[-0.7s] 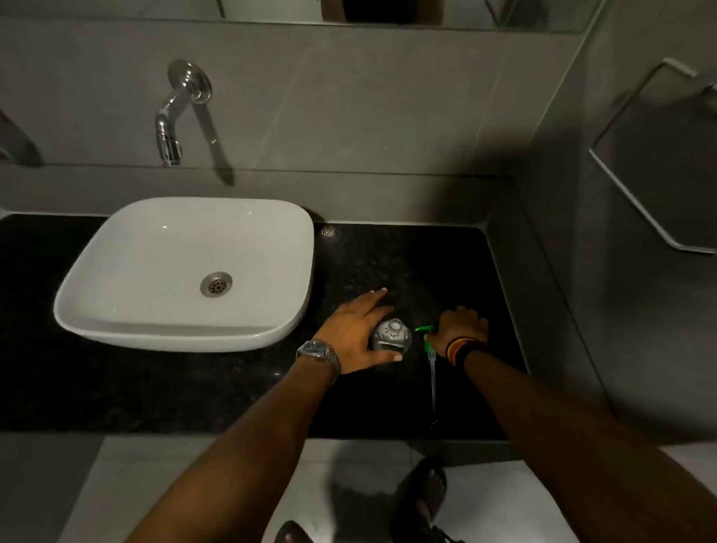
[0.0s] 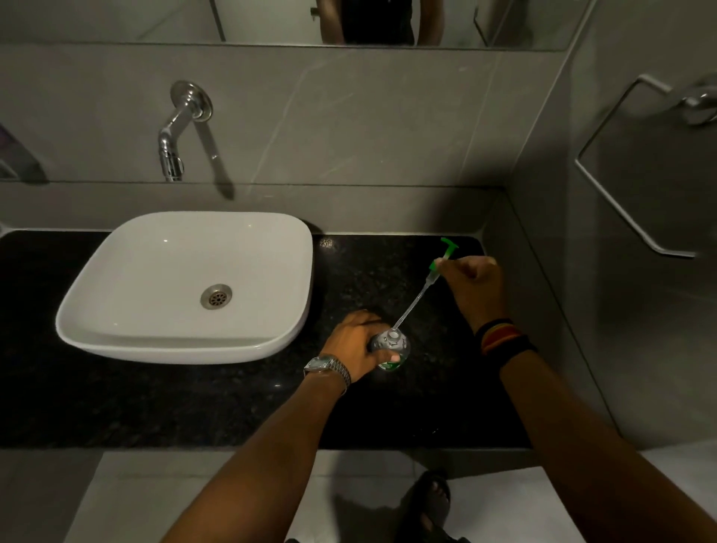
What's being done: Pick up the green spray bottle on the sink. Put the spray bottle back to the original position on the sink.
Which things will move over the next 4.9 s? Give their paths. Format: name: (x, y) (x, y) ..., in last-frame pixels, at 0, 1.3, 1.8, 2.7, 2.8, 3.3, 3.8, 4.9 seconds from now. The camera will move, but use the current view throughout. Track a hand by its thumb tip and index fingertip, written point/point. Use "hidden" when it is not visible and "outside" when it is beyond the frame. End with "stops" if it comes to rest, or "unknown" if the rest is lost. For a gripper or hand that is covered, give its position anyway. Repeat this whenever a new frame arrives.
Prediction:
green pump cap with dip tube: (437, 268) (395, 326) (394, 329) (397, 325) (396, 324) (401, 329) (395, 331) (394, 332)
right hand: (438, 260)/(449, 289) (390, 337)/(399, 326) (390, 344)/(396, 331) (383, 340)/(404, 332) (381, 342)/(399, 325) (386, 338)/(405, 330) (383, 345)/(396, 325) (400, 319)/(406, 317)

